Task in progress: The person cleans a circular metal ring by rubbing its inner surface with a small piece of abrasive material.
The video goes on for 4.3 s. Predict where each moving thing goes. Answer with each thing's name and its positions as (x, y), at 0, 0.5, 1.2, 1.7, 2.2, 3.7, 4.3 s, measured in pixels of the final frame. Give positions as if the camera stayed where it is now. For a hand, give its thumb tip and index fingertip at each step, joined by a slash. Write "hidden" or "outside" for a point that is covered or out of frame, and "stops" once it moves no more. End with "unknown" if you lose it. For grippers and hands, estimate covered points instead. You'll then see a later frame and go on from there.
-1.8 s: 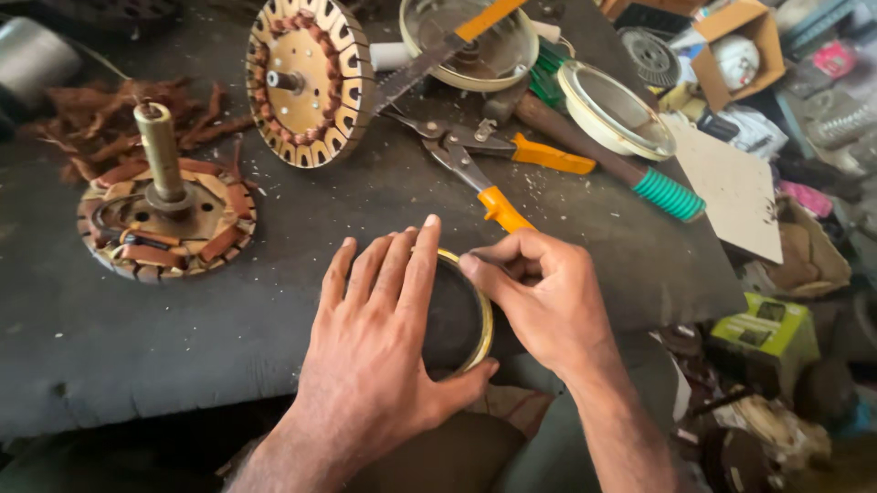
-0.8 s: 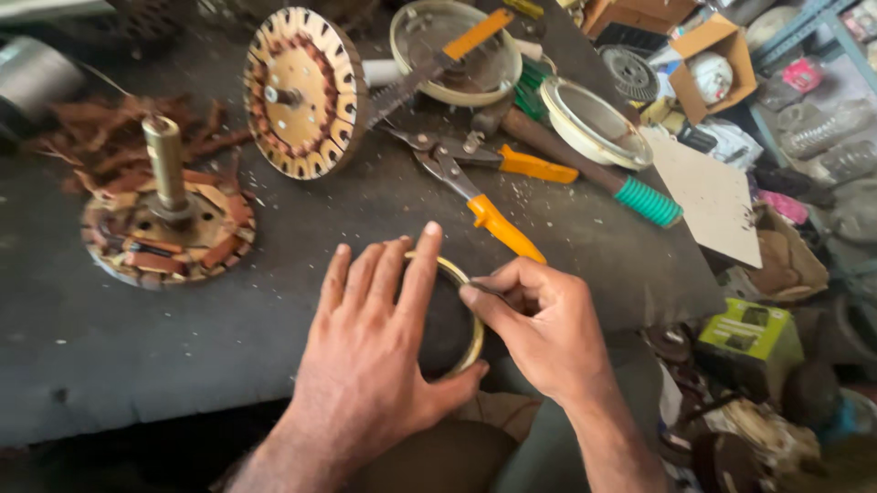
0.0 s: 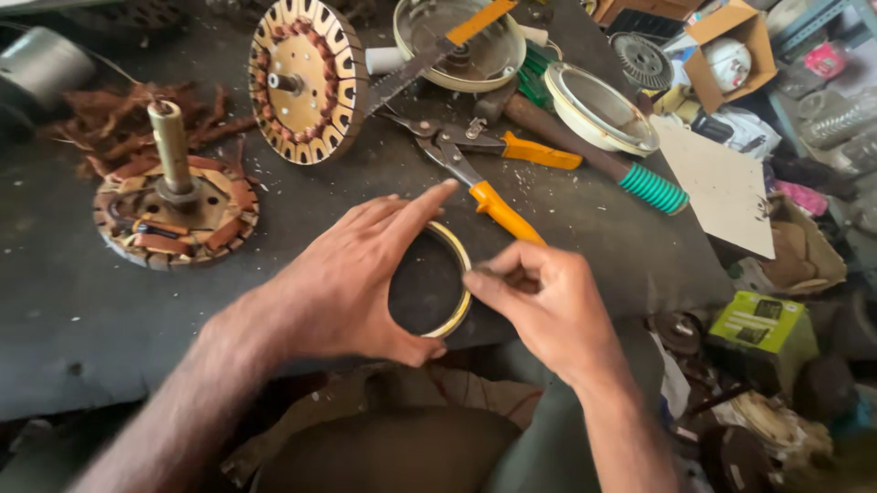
folded gray sandpaper piece: (493, 275) (480, 257) (487, 265) (484, 285) (488, 288) (485, 316) (489, 313)
left hand: (435, 355)/(440, 178) (459, 327)/(405, 200) (455, 333)/(418, 190) (455, 329)/(418, 183) (458, 335)/(415, 185) (462, 339)/(421, 190) (461, 341)/(416, 187)
right hand: (470, 275)/(475, 277) (463, 271)/(475, 269) (474, 272)/(485, 278) (459, 281)/(474, 291) (470, 289)/(480, 296) (463, 282)/(475, 294) (462, 286)/(472, 297)

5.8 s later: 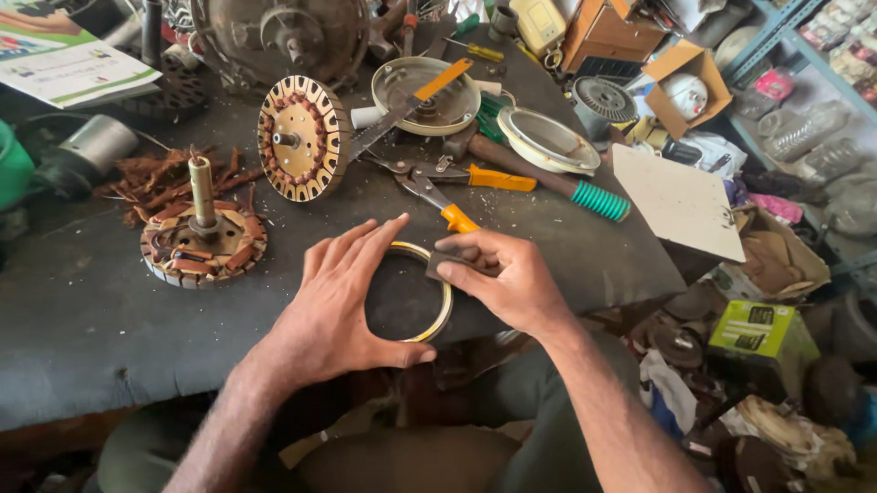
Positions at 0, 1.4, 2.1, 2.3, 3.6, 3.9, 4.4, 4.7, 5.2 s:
yellow-rimmed metal ring: (397, 293) (398, 278) (398, 282) (400, 275) (396, 270) (397, 269) (395, 263) (393, 269) (395, 274)
folded gray sandpaper piece: (454, 266) (474, 294) (469, 298) (469, 301) (470, 291) (475, 291) (477, 283) (473, 300) (470, 304)
left hand: (429, 358)/(397, 214) (432, 332)/(385, 211) stops
right hand: (447, 273)/(442, 248) (447, 290)/(452, 285) (439, 286)/(445, 280) (443, 289)/(447, 281) (443, 288)/(446, 277) (447, 290)/(450, 279) (450, 284)/(454, 273) (445, 283)/(450, 272) (435, 284)/(441, 268)

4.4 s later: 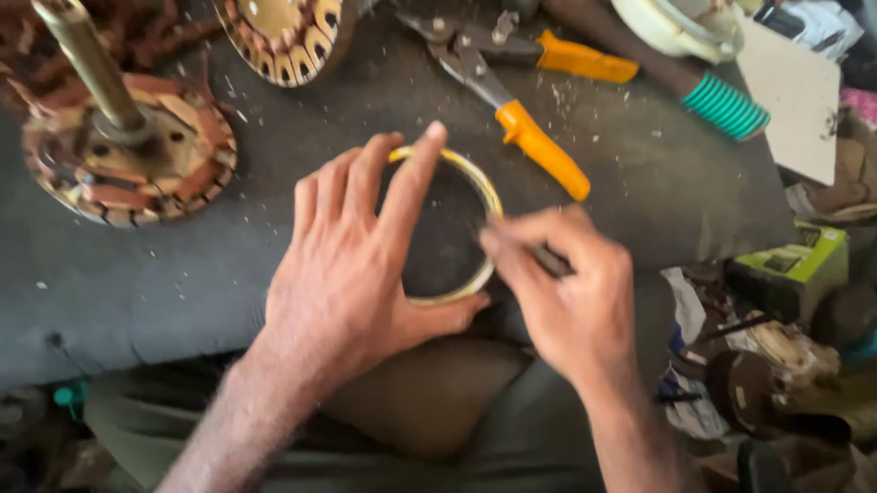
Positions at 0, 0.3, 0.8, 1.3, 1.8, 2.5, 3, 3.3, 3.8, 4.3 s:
yellow-rimmed metal ring: (425, 225) (422, 236) (425, 245) (429, 244) (426, 246) (422, 245) (423, 243) (431, 242) (435, 245) (430, 250)
folded gray sandpaper piece: (534, 252) (528, 278) (530, 291) (524, 289) (522, 287) (523, 260) (529, 241) (530, 230) (543, 235) (544, 271)
right hand: (496, 250)/(502, 234) (491, 251)/(498, 234) (481, 257)/(491, 234) (484, 266)/(491, 249) (482, 269)/(489, 258) (490, 264)/(501, 247) (496, 246)/(507, 232) (501, 237)/(513, 226) (503, 230)/(511, 221) (494, 259)/(497, 257)

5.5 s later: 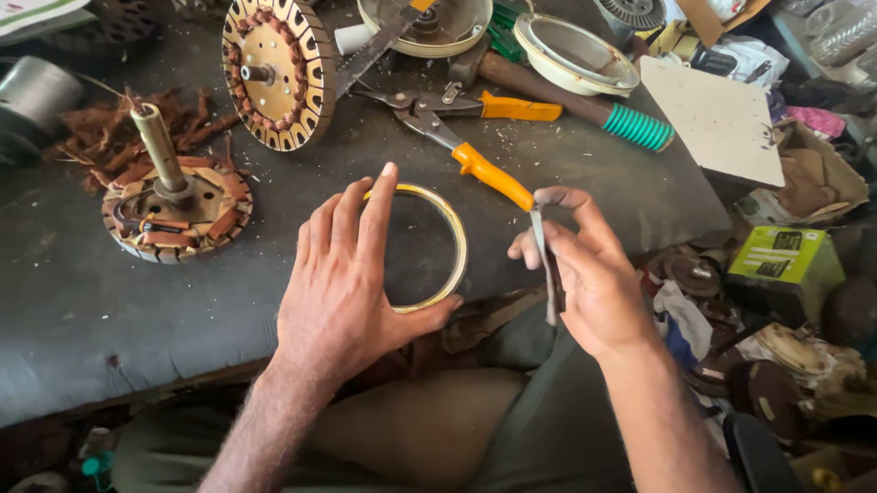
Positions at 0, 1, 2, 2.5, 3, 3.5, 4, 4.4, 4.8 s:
folded gray sandpaper piece: (545, 263) (573, 252) (575, 252) (558, 249) (514, 246) (482, 247) (477, 277) stops
right hand: (548, 230)/(537, 199) (568, 230)/(565, 199) (591, 214)/(563, 205) (588, 213)/(566, 200) (523, 227)/(510, 210) (460, 265)/(463, 254) (459, 301)/(460, 262) (467, 282)/(449, 261) (469, 284)/(454, 273)

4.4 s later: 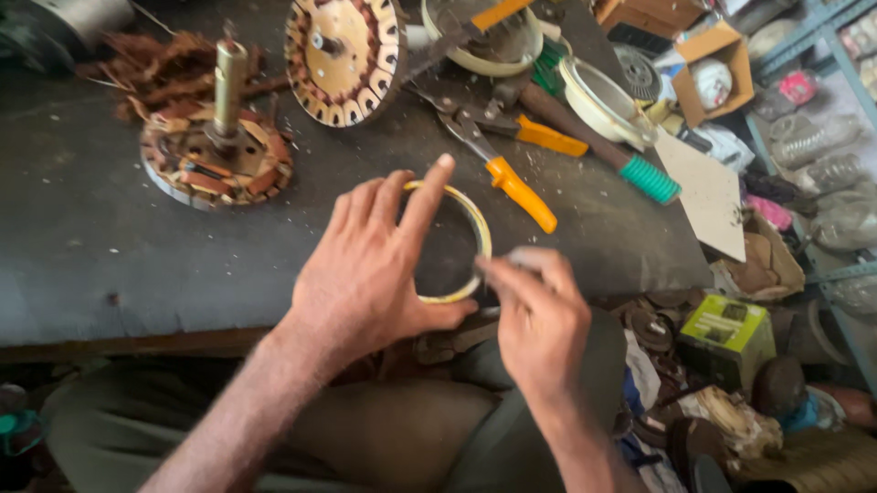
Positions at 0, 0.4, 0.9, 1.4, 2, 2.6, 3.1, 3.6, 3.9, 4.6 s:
folded gray sandpaper piece: (504, 271) (500, 277) (520, 273) (508, 257) (497, 250) (504, 251) (496, 270) (504, 266) (542, 234) (500, 257)
left hand: (464, 315)/(436, 156) (462, 311)/(432, 155) (451, 319)/(432, 153) (450, 311)/(428, 154) (452, 313)/(431, 153) (453, 308)/(431, 155) (449, 310)/(439, 161) (444, 311)/(430, 155) (444, 312)/(432, 155) (455, 309)/(431, 166)
right hand: (489, 282)/(479, 259) (489, 285)/(480, 271) (521, 281)/(517, 275) (487, 289)/(491, 272) (479, 297)/(474, 279) (478, 290)/(475, 274) (469, 298)/(470, 280) (474, 300)/(475, 277) (520, 273)/(519, 256) (487, 283)/(526, 233)

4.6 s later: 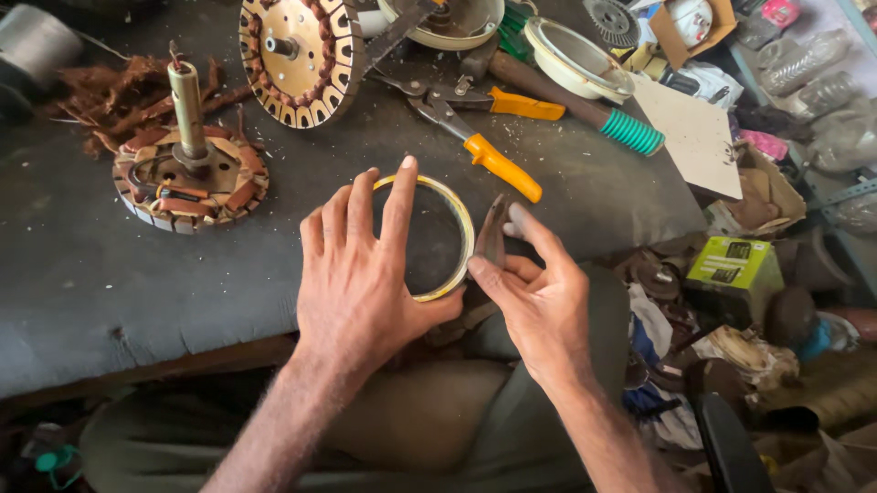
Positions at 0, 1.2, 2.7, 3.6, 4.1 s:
folded gray sandpaper piece: (491, 240) (492, 222) (467, 188) (481, 209) (447, 182)
left hand: (451, 298)/(406, 159) (452, 300)/(410, 173) (446, 301)/(413, 185) (444, 301)/(413, 179) (445, 297)/(409, 175)
right hand: (480, 267)/(513, 211) (492, 256)/(504, 231) (463, 207)/(460, 186) (457, 209)/(454, 188) (451, 206)/(447, 181)

